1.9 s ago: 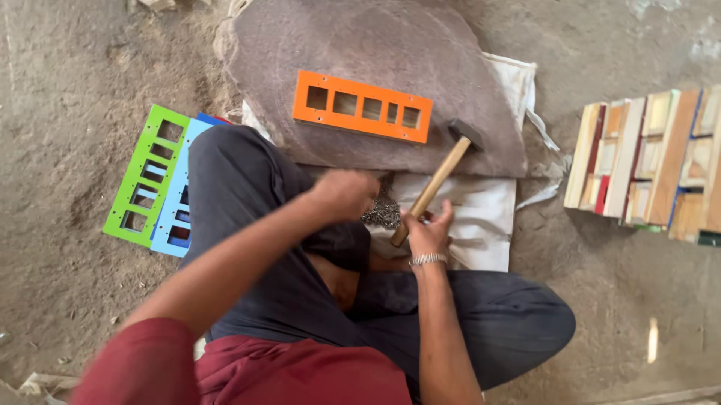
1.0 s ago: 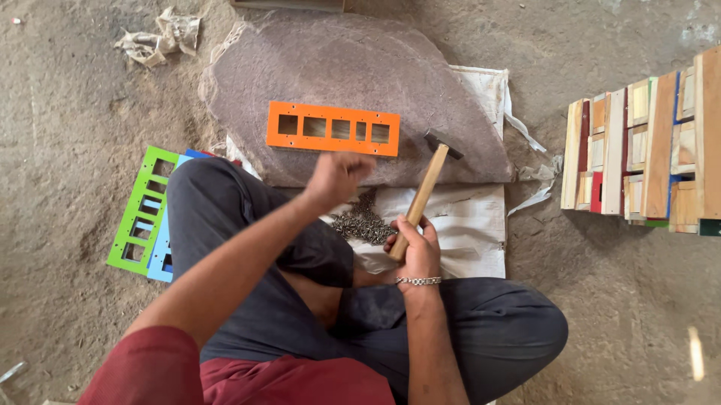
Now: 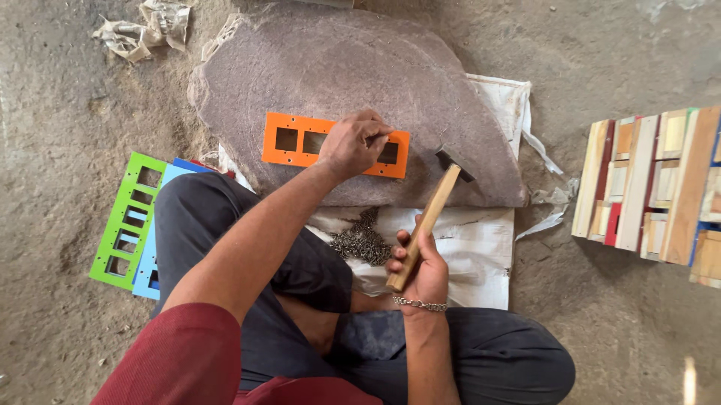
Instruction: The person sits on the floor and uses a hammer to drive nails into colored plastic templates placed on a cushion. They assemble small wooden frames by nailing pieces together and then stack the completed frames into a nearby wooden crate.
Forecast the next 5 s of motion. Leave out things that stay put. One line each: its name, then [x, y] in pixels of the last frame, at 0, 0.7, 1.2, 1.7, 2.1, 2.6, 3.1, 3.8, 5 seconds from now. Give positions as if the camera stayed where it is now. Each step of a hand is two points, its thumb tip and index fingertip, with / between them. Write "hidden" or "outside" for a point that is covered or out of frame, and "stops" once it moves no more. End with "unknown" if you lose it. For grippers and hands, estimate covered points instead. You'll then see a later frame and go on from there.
wooden-handled hammer: [435, 209] [424, 184] [416, 183] [421, 187] [683, 339] [481, 172] [408, 182] [442, 220] [440, 211]
left hand: [386, 137]/[389, 133] [390, 132]/[396, 113] [392, 134]/[391, 107] [389, 132]/[390, 103] [378, 135]/[383, 105] [377, 135]/[381, 113] [380, 133]/[381, 111] [294, 166]/[310, 96] [375, 238]/[373, 236]
right hand: [427, 231]/[417, 218] [405, 239]/[434, 209] [404, 237]/[427, 207] [405, 236]/[432, 207] [562, 304]/[667, 332] [425, 232]/[469, 211] [400, 229]/[430, 202] [426, 241]/[434, 226] [427, 225]/[433, 217]

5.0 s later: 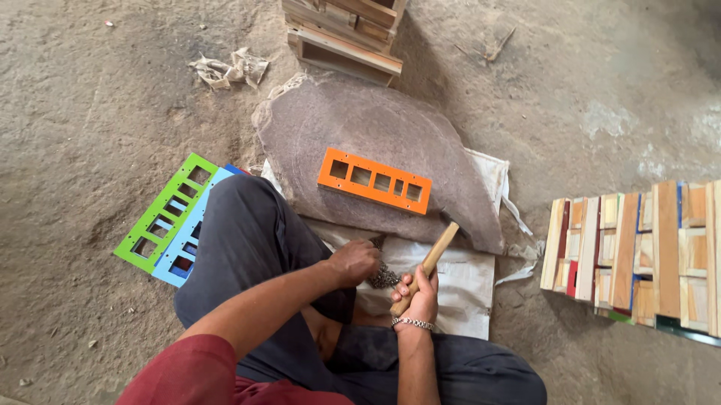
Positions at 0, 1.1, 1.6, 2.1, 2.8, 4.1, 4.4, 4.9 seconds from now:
wooden-handled hammer: [433, 256] [439, 262] [411, 229] [389, 208] [381, 200] [380, 206] [513, 220] [400, 181]
left hand: [373, 274]/[371, 273] [350, 159]/[353, 161] [355, 166]/[361, 166] [356, 168]/[360, 166] [356, 165]/[349, 148] [353, 166]/[347, 146] [342, 162]/[344, 144] [344, 159]/[344, 140]
right hand: [421, 267]/[426, 262] [421, 277]/[438, 264] [393, 278]/[423, 253] [377, 256]/[401, 229] [374, 246]/[391, 217] [373, 250]/[392, 221] [465, 230]/[496, 203] [385, 230]/[415, 207]

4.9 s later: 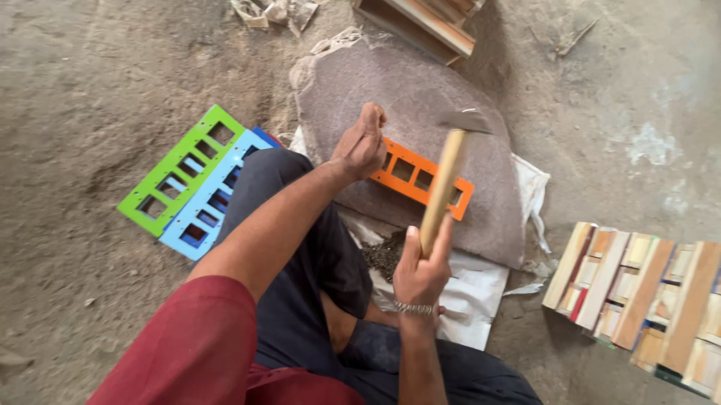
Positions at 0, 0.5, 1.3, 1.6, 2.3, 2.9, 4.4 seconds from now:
wooden-handled hammer: [443, 180] [433, 218] [448, 248] [441, 253] [473, 224] [434, 208] [435, 239]
wooden box with orange faceplate: [413, 175] [413, 175] [408, 151] [403, 147] [405, 164] [409, 165] [389, 170]
left hand: [378, 134]/[383, 114] [379, 138]/[385, 120] [375, 213]/[392, 174] [382, 154]/[412, 135] [397, 179]/[405, 142] [400, 181]/[404, 145] [385, 260]/[383, 257]
right hand: [415, 229]/[452, 211] [408, 263]/[437, 249] [421, 267]/[429, 260] [421, 265]/[426, 255] [439, 269]/[477, 255] [416, 255]/[443, 231] [413, 263]/[439, 248]

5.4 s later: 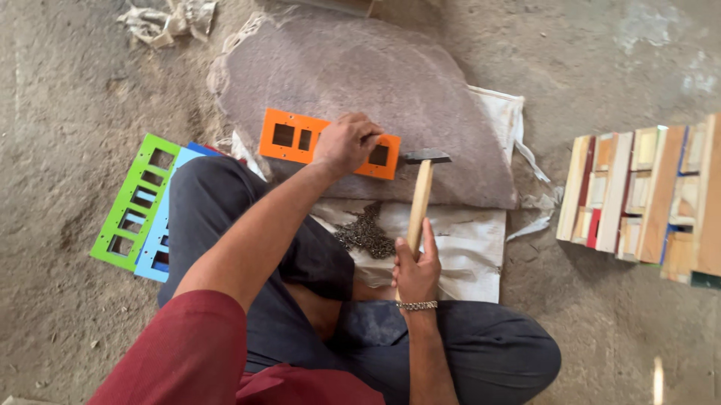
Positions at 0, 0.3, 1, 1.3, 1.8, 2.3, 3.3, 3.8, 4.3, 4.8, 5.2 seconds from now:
wooden-handled hammer: [418, 209] [427, 195] [410, 185] [408, 185] [411, 183] [612, 262] [438, 193] [438, 216] [444, 216] stops
wooden box with orange faceplate: [329, 144] [329, 144] [329, 144] [329, 144] [329, 144] [329, 144] [329, 144] [337, 143] [378, 142] stops
left hand: [377, 136]/[378, 134] [383, 140]/[384, 138] [382, 137]/[387, 118] [382, 137]/[384, 108] [382, 139]/[381, 107] [370, 134]/[372, 101] [371, 132]/[375, 104] [300, 155]/[328, 99] [374, 237]/[381, 227] [378, 224]/[381, 226] [333, 106]/[339, 104]
right hand: [398, 241]/[425, 219] [403, 245]/[435, 222] [395, 232]/[424, 206] [394, 233]/[420, 206] [397, 236]/[423, 212] [526, 255]/[599, 245] [410, 239]/[436, 222] [424, 228]/[421, 228] [429, 226]/[427, 229] stops

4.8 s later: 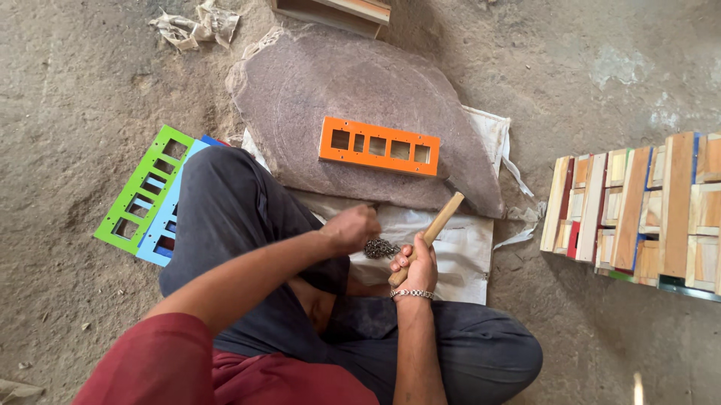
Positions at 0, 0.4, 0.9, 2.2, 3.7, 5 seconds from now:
wooden-handled hammer: [435, 227] [437, 230] [449, 219] [386, 170] [406, 172] [410, 225]
wooden box with orange faceplate: [379, 147] [379, 147] [379, 147] [379, 147] [379, 147] [363, 166]
left hand: [374, 231]/[376, 234] [338, 118]/[343, 117] [353, 131]/[357, 130] [358, 135]/[361, 111] [339, 125]/[342, 107] [322, 216]/[337, 178]
right hand: [421, 235]/[419, 238] [421, 238]/[419, 242] [413, 247]/[429, 236] [376, 218]/[398, 189] [392, 216]/[418, 200] [389, 231]/[389, 230]

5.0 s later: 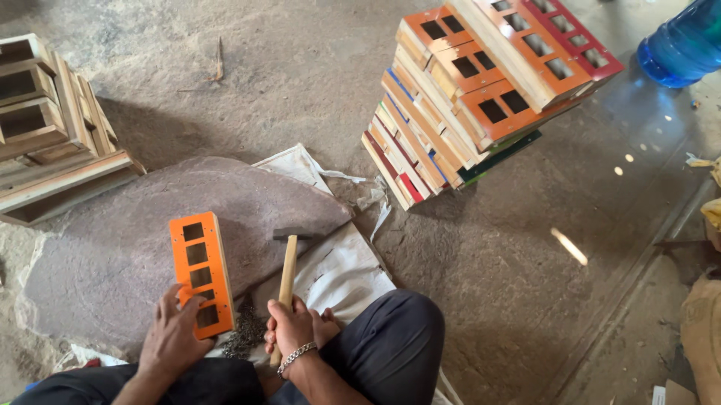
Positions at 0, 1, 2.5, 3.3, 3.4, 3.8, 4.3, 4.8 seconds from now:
wooden box with orange faceplate: [202, 275] [466, 49] hidden hidden hidden hidden hidden hidden
long bare wooden frame: hidden hidden outside [101, 251] [123, 278] [142, 296] stops
left hand: [212, 341]/[199, 298] [506, 122]/[480, 73] outside [125, 261]/[123, 262] [147, 272]/[143, 273] [232, 311]/[224, 314] [298, 368]/[289, 362] [315, 360]/[309, 367]
right hand: [271, 303]/[276, 300] [281, 288]/[272, 287] unknown

